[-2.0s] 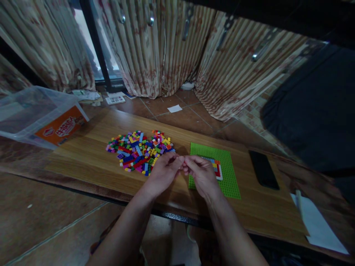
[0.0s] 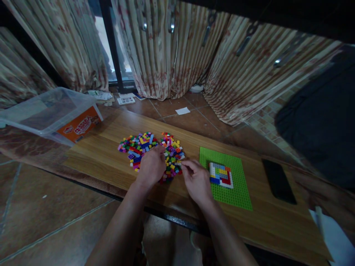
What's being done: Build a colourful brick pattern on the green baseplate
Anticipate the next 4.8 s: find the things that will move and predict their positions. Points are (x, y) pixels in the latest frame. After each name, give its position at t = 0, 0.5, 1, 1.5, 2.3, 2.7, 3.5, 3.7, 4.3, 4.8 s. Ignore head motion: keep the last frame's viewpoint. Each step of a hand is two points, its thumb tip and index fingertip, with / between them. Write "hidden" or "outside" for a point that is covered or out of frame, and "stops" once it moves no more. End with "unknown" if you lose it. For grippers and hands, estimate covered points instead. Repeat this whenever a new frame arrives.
dark blue brick: hidden hidden hidden (163, 143) (223, 159) (228, 167) stops
left hand: (162, 154)/(166, 151) (140, 148)/(141, 141) (143, 148)/(144, 145) (163, 147)/(162, 145) (203, 166)/(200, 166) (203, 170)/(202, 172) stops
right hand: (184, 166)/(179, 165) (184, 167)/(179, 166) (183, 167)/(178, 167) (187, 165)/(183, 161) (222, 163)/(221, 158) (230, 170)/(225, 163) (229, 165)/(227, 165) stops

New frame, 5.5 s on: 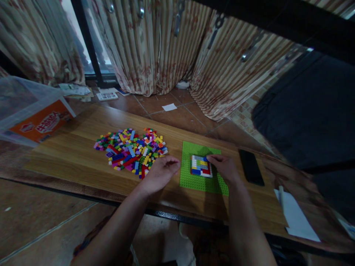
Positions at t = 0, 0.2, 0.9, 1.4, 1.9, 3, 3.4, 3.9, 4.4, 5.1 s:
small orange brick: hidden hidden hidden hidden (164, 166) (175, 161) (212, 162) (209, 163) stops
left hand: (182, 164)/(182, 168) (183, 165)/(184, 169) (184, 164)/(184, 169) (182, 164)/(183, 168) (161, 145)/(160, 146) (150, 141)/(147, 142) (153, 141)/(150, 144) (155, 143)/(153, 145) (153, 145)/(153, 146) (156, 146)/(156, 146)
right hand: (205, 156)/(206, 158) (205, 156)/(205, 158) (213, 153)/(209, 156) (209, 157)/(208, 158) (196, 155)/(193, 155) (176, 164)/(173, 161) (214, 162)/(212, 160) (209, 161)/(214, 157) (213, 160)/(213, 158) (208, 161)/(210, 159)

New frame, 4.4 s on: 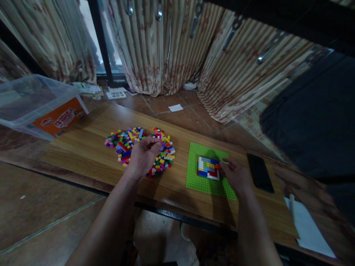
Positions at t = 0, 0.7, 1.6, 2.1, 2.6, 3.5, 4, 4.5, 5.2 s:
small yellow brick: hidden hidden hidden hidden (165, 165) (164, 158) (216, 156) (209, 158) (208, 159)
left hand: (162, 144)/(162, 145) (165, 145)/(164, 146) (164, 145)/(164, 146) (155, 140)/(155, 141) (155, 140)/(155, 141) (154, 141)/(154, 141) (157, 142)/(158, 142) stops
right hand: (220, 162)/(220, 160) (216, 163)/(217, 161) (237, 155)/(234, 158) (191, 164)/(187, 162) (165, 169)/(163, 161) (165, 160)/(161, 159) (219, 157)/(216, 155) (212, 158)/(207, 157) (211, 158)/(207, 159)

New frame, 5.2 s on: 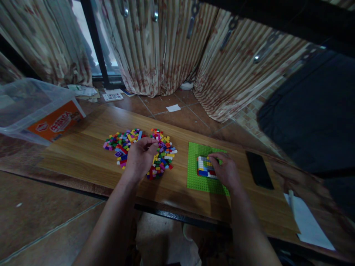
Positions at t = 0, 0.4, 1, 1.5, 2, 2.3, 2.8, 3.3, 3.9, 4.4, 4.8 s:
small yellow brick: hidden hidden hidden hidden hidden hidden hidden (167, 137) (207, 141) (221, 158) (215, 160)
left hand: (158, 145)/(159, 145) (158, 145)/(159, 145) (160, 147)/(159, 145) (154, 143)/(154, 143) (148, 141)/(147, 142) (146, 141)/(145, 141) (146, 140)/(145, 142) (145, 140)/(144, 140) (154, 143)/(154, 144) (191, 168)/(195, 170) (192, 174)/(195, 176)
right hand: (211, 157)/(207, 158) (210, 157)/(208, 159) (209, 157)/(207, 158) (227, 148)/(224, 148) (176, 164)/(171, 162) (155, 173)/(152, 170) (176, 156)/(169, 154) (169, 139)/(163, 138) (209, 142)/(209, 141) (223, 157)/(220, 155) (217, 160)/(212, 157)

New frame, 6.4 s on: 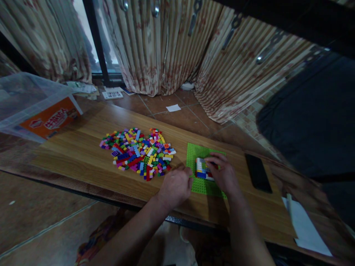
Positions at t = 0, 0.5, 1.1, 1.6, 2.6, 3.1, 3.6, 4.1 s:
orange square brick: hidden hidden hidden hidden (153, 137) (163, 144) (174, 152) (186, 161)
left hand: (191, 178)/(191, 180) (190, 178)/(190, 180) (190, 178)/(190, 179) (190, 178)/(190, 180) (178, 166)/(180, 166) (161, 149)/(163, 141) (168, 144)/(171, 143) (188, 158)/(187, 162)
right hand: (208, 162)/(204, 161) (209, 162)/(207, 159) (209, 158)/(207, 159) (208, 158)/(206, 159) (204, 157)/(199, 158) (181, 164)/(176, 162) (177, 169)/(171, 169) (187, 165)/(184, 159)

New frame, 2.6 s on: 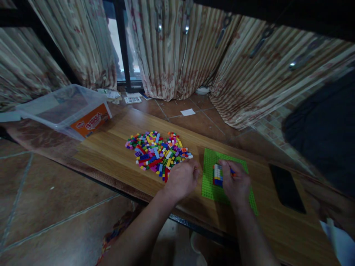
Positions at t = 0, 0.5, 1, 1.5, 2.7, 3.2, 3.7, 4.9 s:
orange square brick: (173, 140) (182, 147) (193, 156) (206, 166) (224, 167) stops
left hand: (196, 170)/(198, 171) (180, 152)/(182, 145) (186, 148)/(189, 147) (208, 163)/(206, 167) (211, 174)/(212, 175) (212, 174)/(211, 176) (210, 173)/(212, 174) (200, 160)/(201, 159)
right hand: (224, 164)/(218, 164) (200, 168)/(194, 166) (195, 173)/(189, 172) (206, 169)/(203, 164) (227, 170)/(222, 164) (224, 164)/(221, 165) (223, 164)/(221, 166) (221, 174)/(225, 161)

